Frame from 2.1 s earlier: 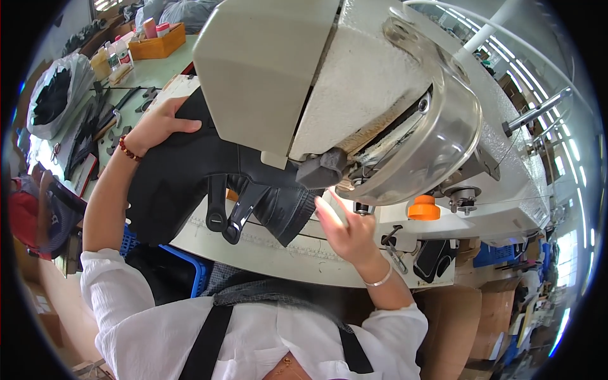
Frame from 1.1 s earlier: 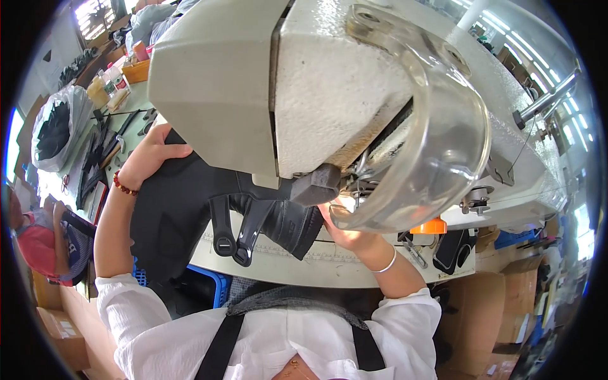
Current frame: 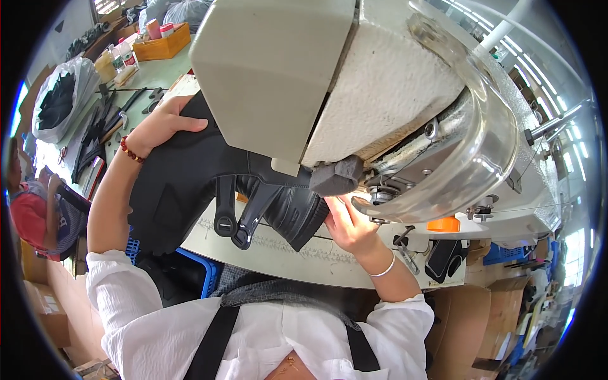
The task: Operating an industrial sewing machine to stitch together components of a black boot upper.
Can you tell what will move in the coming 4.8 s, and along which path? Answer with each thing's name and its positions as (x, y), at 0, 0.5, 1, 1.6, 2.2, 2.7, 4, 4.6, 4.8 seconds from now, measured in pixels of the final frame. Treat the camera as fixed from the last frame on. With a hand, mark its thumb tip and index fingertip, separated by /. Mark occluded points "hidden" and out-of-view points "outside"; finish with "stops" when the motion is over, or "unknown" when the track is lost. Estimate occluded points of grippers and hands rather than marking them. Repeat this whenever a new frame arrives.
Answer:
right hand: (339, 208)/(331, 196) (339, 213)/(326, 196) (340, 208)/(326, 187) (346, 204)/(331, 186) (346, 194)/(329, 181) (336, 205)/(326, 187) (319, 212)/(323, 192) (331, 201)/(327, 194) (319, 206)/(320, 186)

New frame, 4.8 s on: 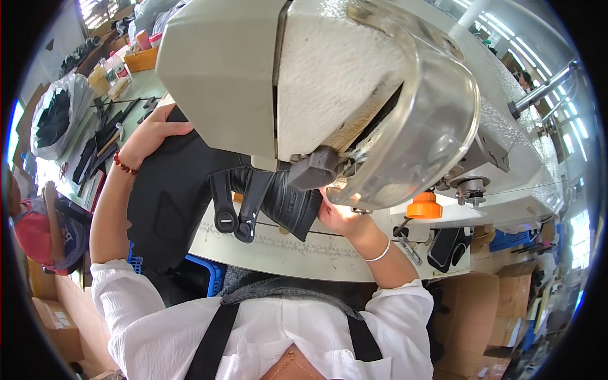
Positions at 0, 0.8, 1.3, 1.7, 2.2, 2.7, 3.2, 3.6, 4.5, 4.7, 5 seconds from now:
black boot upper with straps: (204, 166) (205, 206) (199, 220) (202, 230) (202, 229) (204, 225) (206, 227) (207, 226) (207, 231) stops
left hand: (188, 127)/(195, 111) (157, 213)/(156, 183) (155, 231)/(149, 203) (156, 247)/(151, 217) (156, 244)/(151, 213) (160, 233)/(156, 205) (163, 229)/(161, 203) (164, 229)/(163, 204) (167, 233)/(166, 207) stops
right hand: (313, 201)/(313, 181) (309, 229)/(299, 214) (309, 223)/(302, 203) (298, 219)/(288, 206) (296, 216)/(283, 207) (296, 211)/(286, 204) (293, 209)/(282, 208) (293, 210)/(285, 211) (295, 216)/(288, 220) (293, 215)/(285, 216) (292, 217)/(282, 214)

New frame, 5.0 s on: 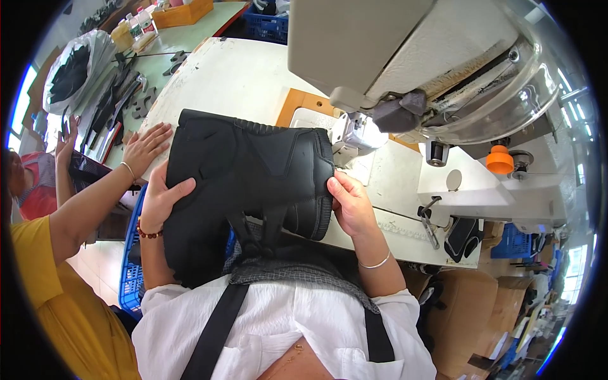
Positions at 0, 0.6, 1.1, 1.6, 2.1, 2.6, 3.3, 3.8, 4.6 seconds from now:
black boot upper with straps: (239, 184) (242, 188) (243, 190) (236, 191) (239, 200) (235, 202) (251, 201) stops
left hand: (194, 182)/(195, 157) (194, 186)/(194, 164) (192, 184)/(194, 166) (184, 186)/(184, 170) (190, 208)/(188, 189) (188, 210)/(186, 194) (205, 209)/(206, 193) (208, 212)/(209, 198) (207, 202)/(209, 188)
right hand: (329, 178)/(317, 175) (328, 185)/(311, 177) (337, 188)/(327, 180) (525, 282)/(455, 349) (530, 312)/(481, 357) (529, 317)/(445, 377) (324, 211)/(329, 189) (325, 200)/(332, 183) (340, 201)/(329, 190)

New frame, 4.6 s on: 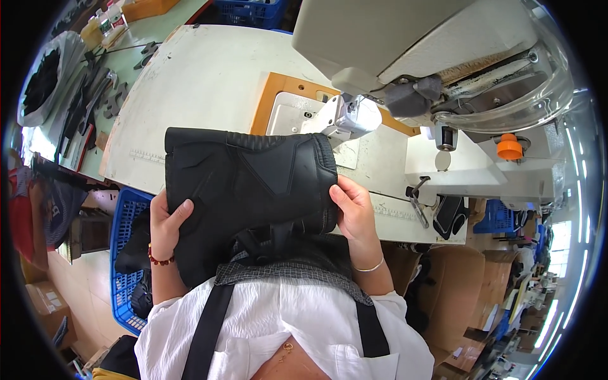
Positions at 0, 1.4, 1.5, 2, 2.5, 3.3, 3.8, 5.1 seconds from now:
black boot upper with straps: (242, 196) (182, 175) (181, 179) (119, 203) (138, 257) hidden hidden hidden
black boot upper with ribbed panel: hidden hidden hidden hidden hidden (390, 300) (362, 294) (481, 317)
left hand: (191, 201)/(192, 185) (143, 208)/(145, 193) (140, 207)/(143, 194) (62, 218)/(62, 203) (96, 238)/(93, 227) (250, 187)/(249, 174) (355, 239)/(371, 231) (371, 305)/(405, 276)
right hand: (333, 188)/(320, 177) (278, 130)/(258, 128) (277, 129)/(256, 127) (258, 197)/(236, 174) (361, 188)/(345, 182) (421, 295)/(418, 295) (356, 309)/(362, 306) (492, 297)/(496, 293)

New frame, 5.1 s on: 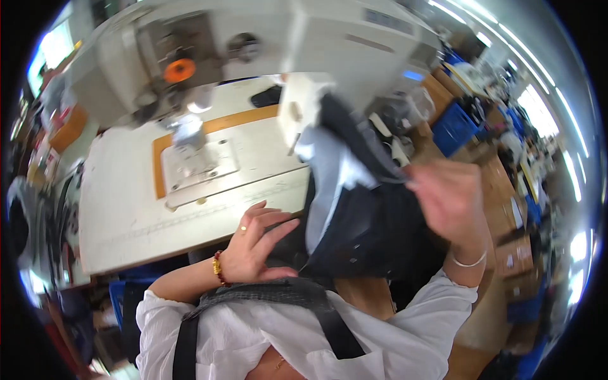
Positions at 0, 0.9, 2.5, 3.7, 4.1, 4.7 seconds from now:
black boot upper with ribbed panel: (366, 209) (132, 184) (154, 153) (158, 155) (161, 149) (167, 149)
left hand: (295, 271)/(296, 224) (84, 175)/(81, 168) (174, 189)/(177, 162) (177, 191)/(180, 163) (168, 180)/(175, 159) (158, 171)/(169, 150)
right hand: (417, 185)/(416, 177) (195, 209)/(185, 200) unknown

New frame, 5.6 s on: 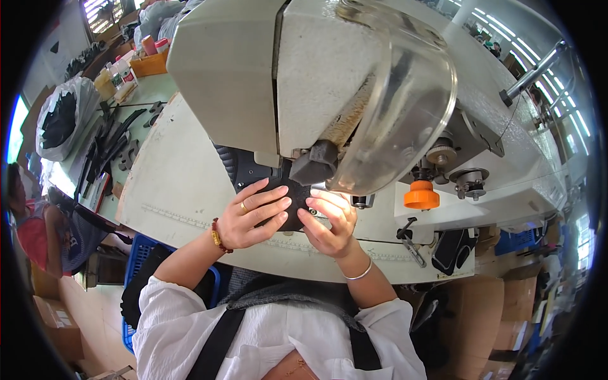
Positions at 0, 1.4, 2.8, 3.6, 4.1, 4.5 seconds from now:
black boot upper with ribbed panel: (266, 176) (241, 154) (218, 182) (238, 228) (260, 251) (251, 243)
left hand: (281, 217)/(280, 217) (283, 187)/(293, 174) (289, 213)/(286, 186) (238, 197)/(236, 167) (289, 187)/(285, 174) (286, 171)/(289, 150)
right hand: (308, 220)/(305, 215) (314, 204)/(309, 186) (284, 225)/(284, 227) (313, 220)/(307, 221) (324, 214)/(321, 205) (321, 206)/(330, 191)

